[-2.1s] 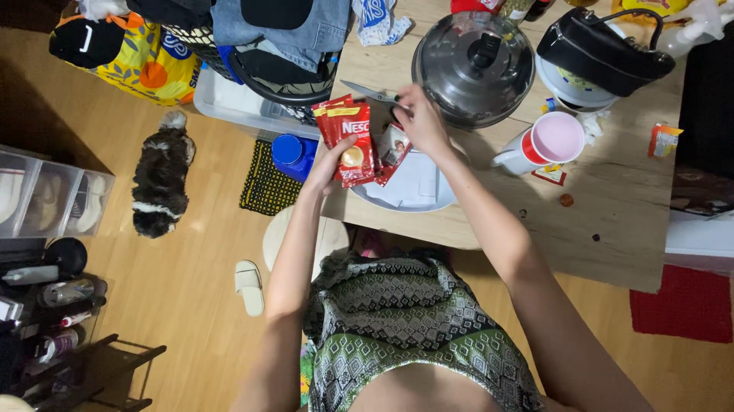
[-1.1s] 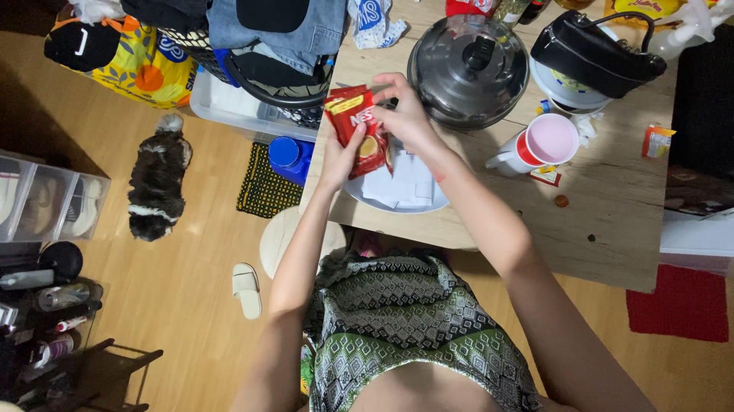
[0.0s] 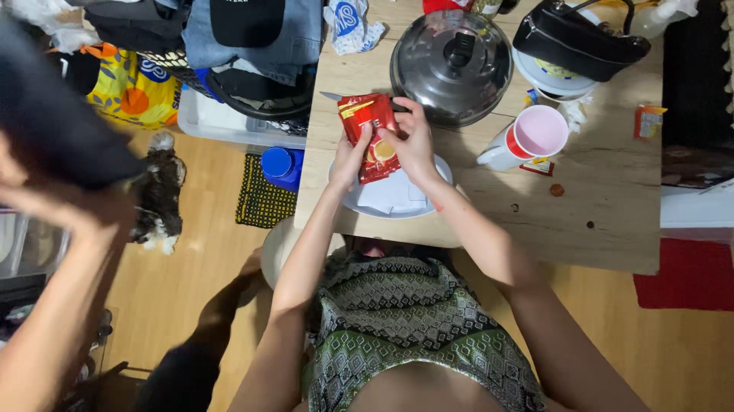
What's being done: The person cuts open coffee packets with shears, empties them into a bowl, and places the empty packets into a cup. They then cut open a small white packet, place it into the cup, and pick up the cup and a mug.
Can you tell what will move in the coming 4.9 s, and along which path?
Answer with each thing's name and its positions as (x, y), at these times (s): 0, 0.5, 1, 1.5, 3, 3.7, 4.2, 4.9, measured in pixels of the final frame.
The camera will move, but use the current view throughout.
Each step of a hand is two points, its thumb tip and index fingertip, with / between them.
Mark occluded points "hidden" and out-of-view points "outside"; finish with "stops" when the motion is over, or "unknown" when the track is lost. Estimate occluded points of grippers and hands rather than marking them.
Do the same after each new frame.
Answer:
bunch of red Nescafe sachets: (370, 136) (380, 138) (396, 139) (383, 134) (335, 140) (385, 146) (383, 147) (375, 161)
left hand: (368, 126)/(365, 121) (353, 118)/(373, 118) (368, 120)/(389, 120) (353, 122)/(358, 122) (315, 115)/(317, 109) (375, 132)/(380, 125) (358, 128)/(361, 126) (367, 153)/(356, 149)
right hand: (382, 134)/(395, 102) (391, 134)/(410, 105) (416, 133)/(434, 108) (422, 129)/(429, 108) (379, 152)/(389, 127) (413, 157)/(436, 121) (422, 158)/(444, 124) (409, 166)/(433, 129)

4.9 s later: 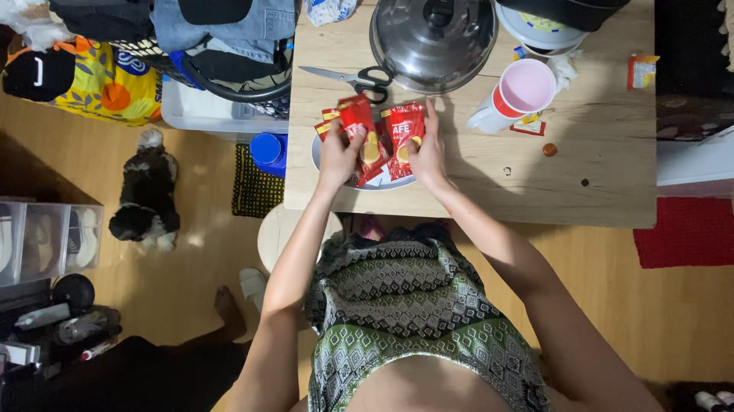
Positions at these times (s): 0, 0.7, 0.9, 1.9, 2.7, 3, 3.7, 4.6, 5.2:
bunch of red Nescafe sachets: (373, 140) (370, 146) (369, 147) (370, 152) (378, 161) (381, 155) (377, 143) outside outside
white oval tray: (373, 156) (373, 156) (373, 156) (373, 156) (373, 156) (373, 156) (386, 153) outside outside
left hand: (364, 132)/(353, 129) (326, 151)/(312, 138) (322, 137)/(323, 123) (322, 141)/(309, 125) (357, 168)/(342, 136) (372, 192)/(385, 167) (318, 143)/(312, 133) outside outside
right hand: (409, 142)/(431, 100) (410, 145)/(423, 115) (404, 148)/(418, 110) (432, 161)/(435, 131) (418, 176)/(437, 129) (411, 201)/(424, 136) (438, 167)/(454, 137) outside outside

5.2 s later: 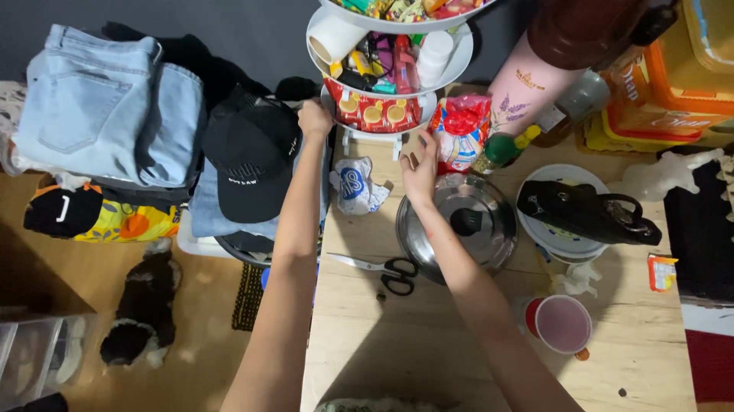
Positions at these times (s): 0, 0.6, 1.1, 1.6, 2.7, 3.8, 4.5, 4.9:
white and blue cracker packet: (358, 185) (360, 186) (364, 181) (370, 179) (374, 118) (458, 112) (467, 108) (473, 110)
left hand: (324, 104)/(322, 97) (371, 199)/(340, 182) (362, 199)/(352, 180) (364, 193)/(358, 174) (365, 112)/(363, 96) (458, 119)/(436, 115) (457, 128)/(433, 116) (448, 128)/(420, 113)
right hand: (404, 158)/(421, 132) (375, 201)/(391, 171) (383, 196)/(403, 165) (385, 194)/(402, 161) (405, 181)/(422, 160) (484, 209)/(504, 189) (464, 160)/(493, 129) (471, 163)/(500, 136)

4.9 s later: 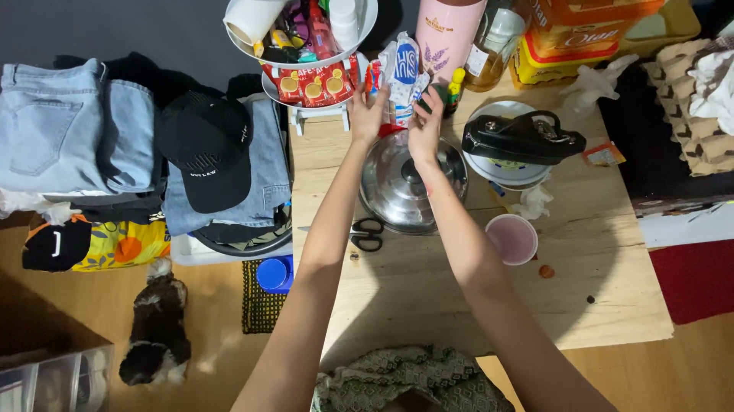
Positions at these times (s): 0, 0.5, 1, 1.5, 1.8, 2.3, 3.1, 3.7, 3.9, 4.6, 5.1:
black-handled scissors: (349, 232) (349, 232) (349, 232) (349, 232) (349, 232) (349, 232) (361, 260) (365, 247) stops
mug with pink-lined red cup inside: (510, 239) (510, 239) (510, 239) (510, 239) (510, 239) (510, 239) (510, 239) (458, 266) (461, 252) (484, 243) (543, 227)
green-lidded spice jar: (432, 110) (432, 110) (432, 110) (439, 101) (441, 99) (443, 98) (412, 88) stops
orange snack wrapper: (602, 154) (602, 154) (602, 154) (602, 154) (602, 154) (602, 154) (602, 154) (602, 154) (602, 154) (575, 158) (548, 173)
left hand: (384, 90)/(360, 84) (381, 93)/(373, 97) (383, 97)/(377, 103) (382, 98)/(383, 106) (381, 99)/(392, 108) (375, 119)/(376, 120) (355, 270)/(361, 250) (427, 263)/(421, 253) (430, 246)/(428, 248) (423, 252)/(426, 259) (493, 225)/(477, 207)
right hand: (414, 120)/(432, 87) (432, 44)/(493, 1) (454, 35)/(479, 12) (439, 114)/(480, 84) (435, 106)/(479, 76) (441, 110)/(479, 74) (373, 228)/(362, 204) (530, 215)/(525, 213) (524, 222)/(521, 212) (556, 159)/(567, 134) (517, 179)/(527, 155)

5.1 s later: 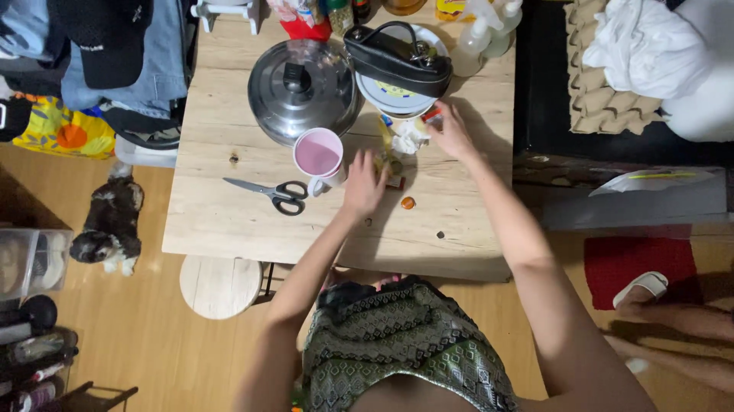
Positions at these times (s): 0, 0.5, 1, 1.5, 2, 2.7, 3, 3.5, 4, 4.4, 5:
orange snack wrapper: (431, 114) (426, 112) hidden hidden hidden (434, 132) (438, 133) (439, 115) hidden hidden hidden
crumpled white tissue: (407, 135) (405, 131) (414, 135) (415, 141) (415, 153) (420, 146) (426, 139) (428, 127) (426, 119) (402, 134) (343, 178)
red and yellow torn wrappers: (392, 177) (392, 177) (392, 177) (405, 175) (397, 176) (417, 168) (422, 157) (425, 144) (433, 136) (414, 146) (369, 183)
small round orange wrapper: (408, 203) (408, 203) (408, 203) (408, 203) (408, 203) (408, 203) (408, 203) (408, 203) (408, 203) (408, 203) (385, 145)
left hand: (385, 170)/(371, 150) (408, 127)/(381, 108) (404, 146)/(397, 130) (420, 155)/(395, 122) (429, 149)/(419, 123) (416, 185)/(407, 119) (419, 175)/(417, 116) (432, 155)/(419, 117) (432, 139)/(420, 112) (409, 149)/(398, 126) (363, 189)/(353, 166)
right hand: (428, 126)/(439, 101) (408, 122)/(423, 102) (420, 129)/(418, 125) (435, 124)/(430, 116) (439, 131)/(430, 127) (433, 121)/(425, 119) (441, 112)/(429, 117) (445, 106)/(433, 113) (452, 102)/(433, 103) (431, 157)/(435, 137) (394, 147)/(389, 126)

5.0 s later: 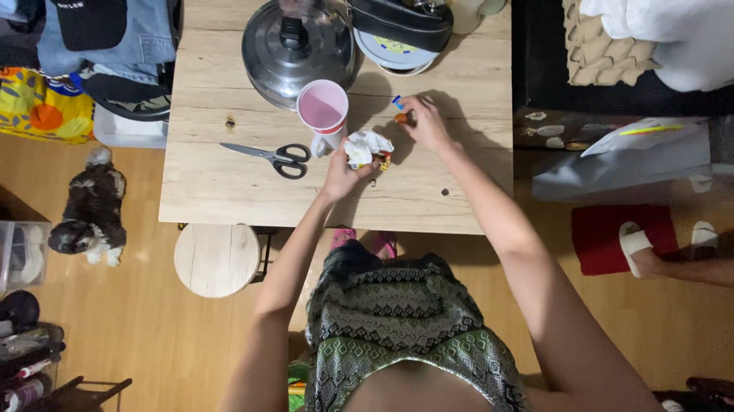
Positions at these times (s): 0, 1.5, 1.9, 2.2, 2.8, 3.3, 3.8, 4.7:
mug with pink-lined red cup inside: (323, 110) (323, 110) (323, 110) (323, 110) (323, 110) (323, 110) (323, 110) (279, 135)
crumpled white tissue: (366, 147) (349, 149) (351, 144) (352, 141) (359, 128) (358, 123) (348, 130) (260, 92)
red and yellow torn wrappers: (381, 160) (361, 164) (363, 158) (365, 156) (371, 145) (370, 140) (364, 151) (289, 112)
small round orange wrapper: (401, 118) (378, 131) (379, 127) (382, 128) hidden hidden hidden hidden
small blue wrapper: (398, 102) (398, 133) (398, 130) (395, 129) hidden hidden hidden hidden
left hand: (376, 165)/(365, 141) (355, 168)/(348, 145) (356, 162)/(348, 138) (357, 159)/(350, 136) (366, 149)/(359, 123) (365, 141)/(358, 118) (356, 155)/(351, 131) (279, 118)/(271, 98)
right hand: (403, 125)/(399, 102) (399, 144)/(407, 109) (402, 131)/(407, 108) (402, 137)/(402, 112) (378, 146)/(380, 109) (379, 149)/(383, 106) (394, 140)/(396, 119) (294, 160)/(303, 116)

